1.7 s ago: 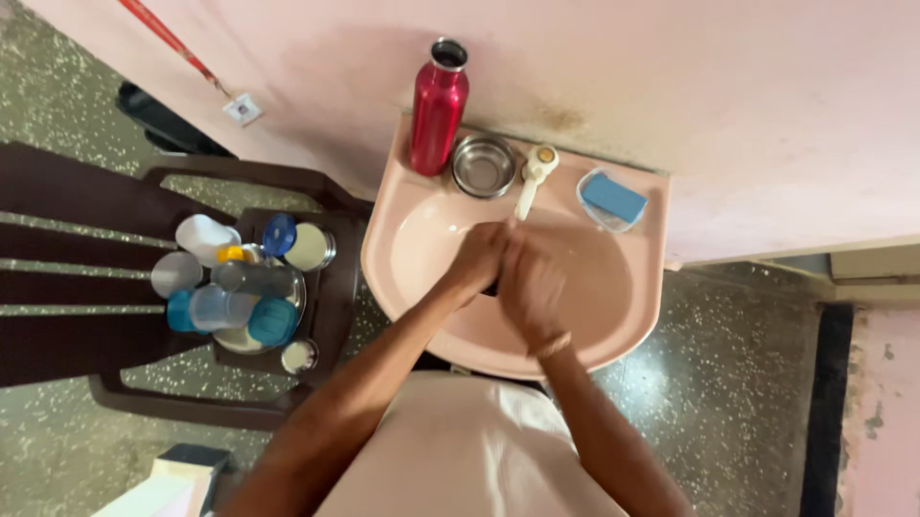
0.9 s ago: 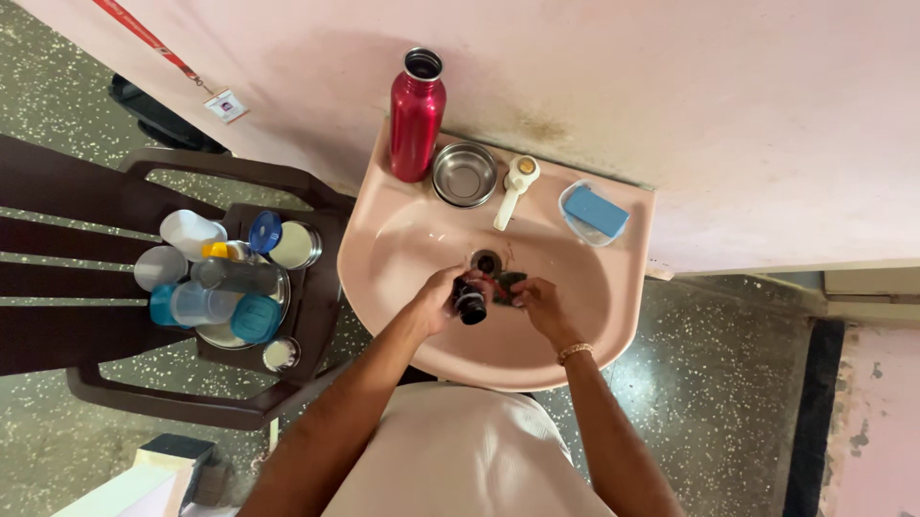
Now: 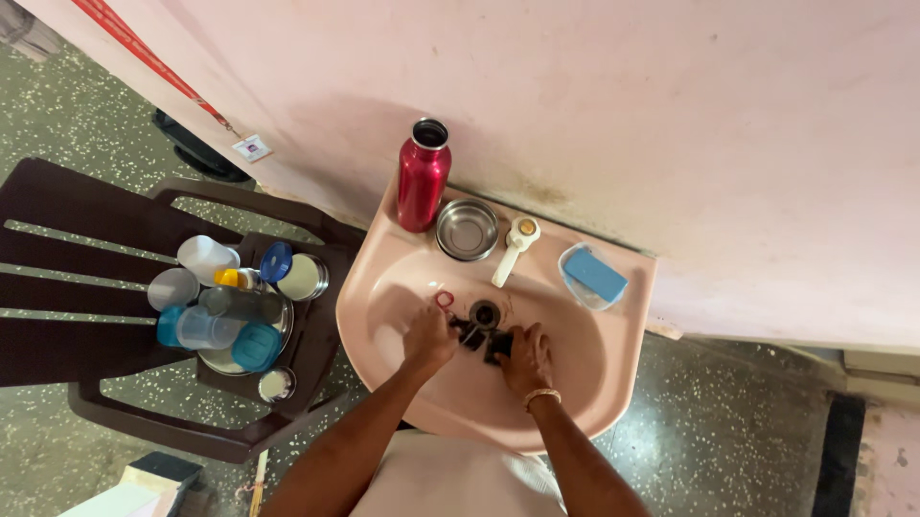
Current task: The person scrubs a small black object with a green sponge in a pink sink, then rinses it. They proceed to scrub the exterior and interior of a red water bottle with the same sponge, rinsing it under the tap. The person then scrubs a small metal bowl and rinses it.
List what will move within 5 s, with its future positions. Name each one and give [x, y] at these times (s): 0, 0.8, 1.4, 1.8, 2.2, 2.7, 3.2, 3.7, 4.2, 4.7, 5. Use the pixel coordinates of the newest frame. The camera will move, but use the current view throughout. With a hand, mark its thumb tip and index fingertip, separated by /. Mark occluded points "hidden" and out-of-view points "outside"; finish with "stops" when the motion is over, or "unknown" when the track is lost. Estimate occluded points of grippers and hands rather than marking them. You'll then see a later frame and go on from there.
red metal water bottle: [423, 180] [399, 207] [452, 352] [431, 348] [438, 341] [484, 317] [531, 337] [522, 338] [462, 302] [432, 324] [441, 337]
black bottle cap with red loop: [470, 335] [473, 305] stops
green scrub sponge: [499, 346] [527, 343] [522, 232] [526, 245] [530, 260] [530, 346] [567, 399] [562, 395] [517, 325] [502, 309] [493, 298]
left hand: [456, 331]/[441, 319] [430, 220]/[391, 182] [457, 380]/[463, 327] [445, 365]/[443, 331] [452, 354]/[449, 327] [473, 344]/[496, 297] [498, 350]/[512, 306] [491, 286]/[502, 288] [432, 267]/[421, 272] [424, 350]/[410, 314] [430, 382]/[422, 340]
right hand: [500, 359]/[512, 339] [536, 343]/[527, 335] [502, 228]/[529, 219] [505, 236]/[523, 226] [521, 253]/[521, 250] [532, 308]/[524, 321] [589, 363]/[580, 371] [582, 367]/[577, 369] [526, 293]/[511, 305] [478, 280]/[475, 290] [472, 284]/[470, 289]

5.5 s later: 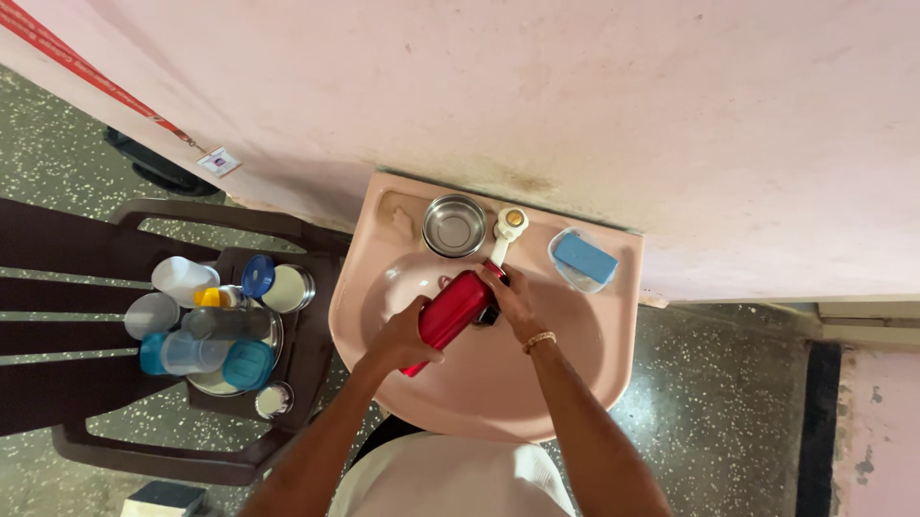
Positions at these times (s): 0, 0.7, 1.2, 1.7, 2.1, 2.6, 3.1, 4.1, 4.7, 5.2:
red metal water bottle: [450, 313] [447, 314] [431, 312] [474, 348] [463, 334] [456, 363] [469, 313] [462, 307] [460, 308] [468, 307]
green scrub sponge: [503, 280] [500, 281] [527, 287] [529, 262] [530, 245] [536, 339] hidden hidden [518, 342] [493, 329]
left hand: [443, 361]/[432, 304] [451, 355]/[434, 301] [406, 355]/[422, 297] [451, 397]/[484, 341] [439, 385]/[469, 351] [448, 382]/[461, 357] [433, 276]/[432, 286] [410, 262]/[408, 279] [421, 271]/[422, 278] [484, 296]/[466, 267]
right hand: [481, 266]/[480, 271] [480, 271]/[483, 277] [498, 301]/[512, 266] [501, 235]/[505, 202] [513, 238]/[529, 226] [527, 321]/[523, 328] [549, 316]/[534, 324] [529, 312]/[532, 308] [529, 307]/[510, 320] [481, 312]/[472, 304]

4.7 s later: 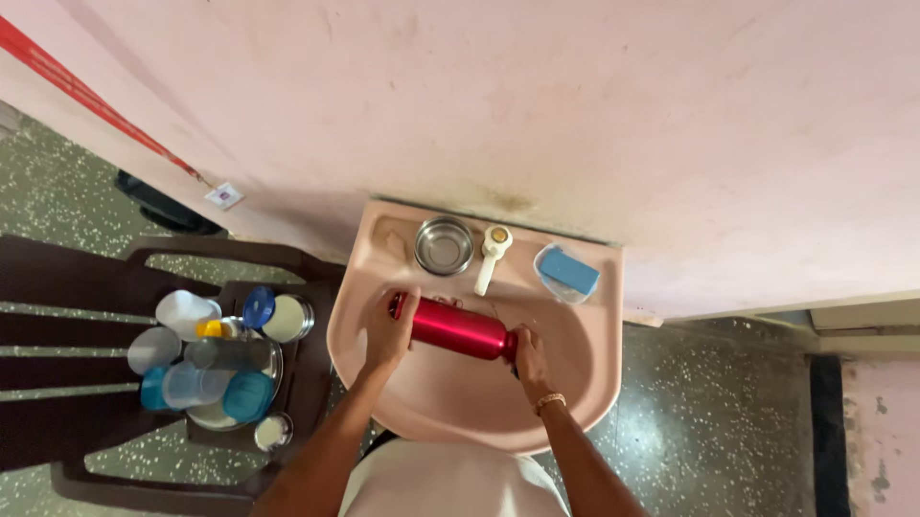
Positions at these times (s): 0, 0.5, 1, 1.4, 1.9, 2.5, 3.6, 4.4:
red metal water bottle: [454, 329] [459, 325] [439, 318] [451, 333] [473, 315] [463, 328] [483, 320] [481, 324]
green scrub sponge: [513, 362] [488, 350] hidden hidden hidden [526, 349] [512, 359] [513, 366]
left hand: [415, 293]/[416, 301] [466, 306]/[448, 280] [436, 292]/[419, 268] [472, 308]/[458, 283] [493, 305]/[478, 271] [479, 309]/[456, 284] [499, 292]/[480, 282] [492, 301]/[472, 292]
right hand: [522, 327]/[504, 340] [476, 334]/[468, 327] [484, 336]/[477, 327] [496, 325]/[493, 323] [535, 293]/[516, 284] [527, 349]/[519, 338] [516, 334]/[507, 338] [516, 345]/[508, 346]

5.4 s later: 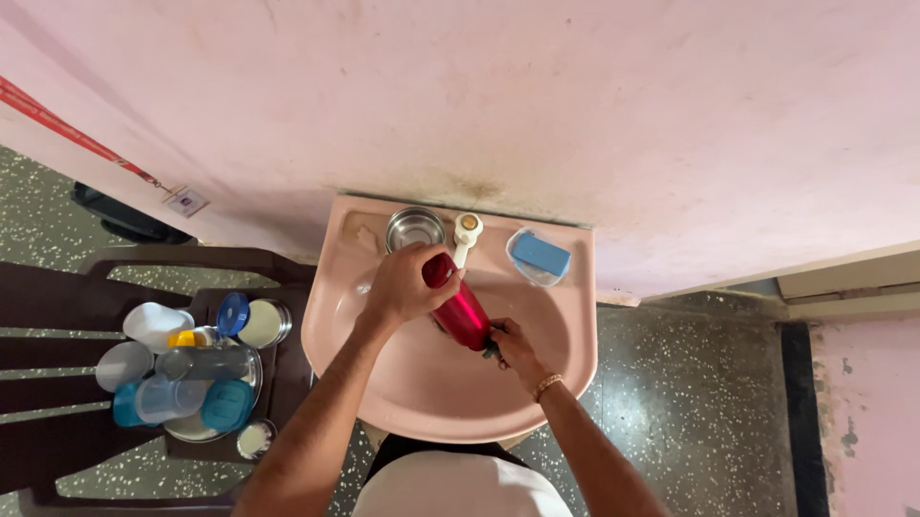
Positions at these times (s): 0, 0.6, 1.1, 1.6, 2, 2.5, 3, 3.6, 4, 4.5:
red metal water bottle: [457, 307] [453, 322] [422, 353] [400, 351] [399, 342] [418, 320] [427, 326] [449, 358] [451, 323] [441, 290]
green scrub sponge: [492, 346] [514, 339] [502, 296] [528, 256] [520, 250] [509, 283] [454, 307] [459, 314] [448, 364] [446, 344]
left hand: [462, 273]/[446, 266] [445, 315]/[430, 291] [446, 370]/[426, 331] [432, 345]/[412, 340] [431, 337]/[413, 327] [438, 341]/[426, 303] [452, 343]/[422, 302] [458, 344]/[462, 303] [432, 290]/[452, 289] [437, 261]/[437, 253]
right hand: [493, 327]/[487, 326] [503, 332]/[498, 329] [499, 297]/[498, 289] [533, 266]/[533, 251] [522, 249]/[527, 243] [520, 282]/[524, 277] [475, 327]/[453, 293] [475, 339]/[450, 311] [443, 395]/[431, 352] [439, 361]/[455, 304]

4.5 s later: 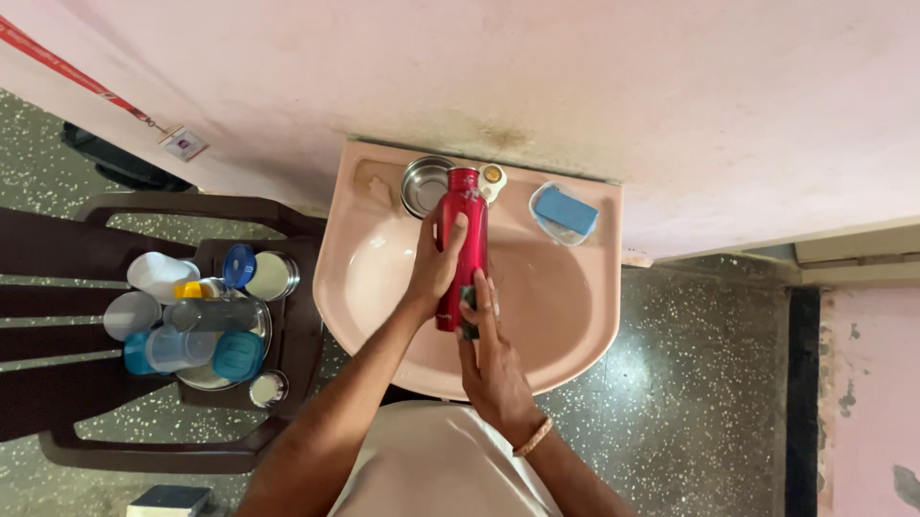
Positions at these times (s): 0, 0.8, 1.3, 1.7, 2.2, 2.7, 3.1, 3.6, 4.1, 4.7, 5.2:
red metal water bottle: [461, 250] [487, 289] [483, 260] [480, 253] [480, 271] [485, 246] [491, 261] [485, 251] [502, 255] [502, 237] [477, 246]
green scrub sponge: [470, 312] [499, 237] [495, 293] [499, 287] [509, 256] [507, 238] [506, 222] [506, 240] [508, 214] [512, 239] [498, 299]
left hand: [460, 218]/[457, 208] [476, 242]/[499, 235] [472, 227]/[489, 235] [463, 221]/[495, 235] [444, 217]/[492, 222] [497, 214]/[499, 223] [463, 207]/[510, 210] [462, 199]/[517, 203] [480, 214]/[511, 211] [476, 200]/[509, 211] [441, 207]/[491, 216]
right hand: [461, 329]/[483, 269] [482, 261]/[485, 218] [490, 333]/[488, 284] [489, 327]/[495, 277] [498, 273]/[518, 224] [485, 310]/[495, 259] [494, 232]/[511, 180] [495, 263]/[510, 208] [499, 251]/[498, 199] [493, 277]/[504, 224] [493, 330]/[491, 279]

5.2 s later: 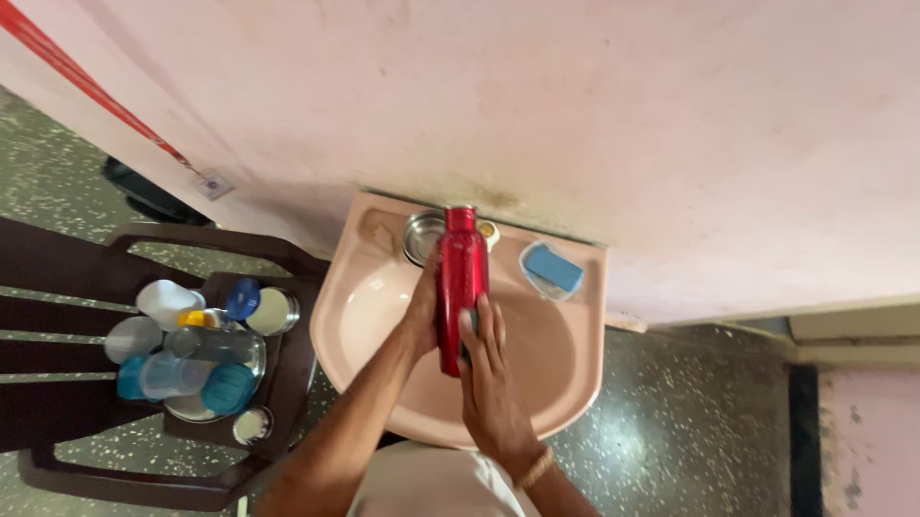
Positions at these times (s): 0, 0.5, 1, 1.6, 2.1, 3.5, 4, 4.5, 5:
red metal water bottle: [460, 287] [462, 273] [468, 303] [469, 295] [455, 291] [403, 320] [409, 304] [401, 342] [402, 324]
green scrub sponge: [469, 330] [453, 313] [472, 252] [471, 290] [460, 335] [474, 281] [488, 298] [468, 332] [476, 308]
left hand: [428, 248]/[475, 261] [451, 237]/[477, 253] [438, 243]/[488, 247] [445, 249]/[485, 260] [441, 246]/[470, 259] [448, 327]/[463, 302] [457, 323]/[453, 281] [430, 362]/[458, 331] [449, 340]/[448, 300]
right hand: [463, 360]/[463, 311] [462, 339]/[450, 291] [457, 284]/[463, 232] [462, 329]/[459, 279] [469, 363]/[464, 318] [477, 274]/[473, 244] [497, 280]/[500, 297] [473, 327]/[474, 308] [483, 292]/[484, 305]

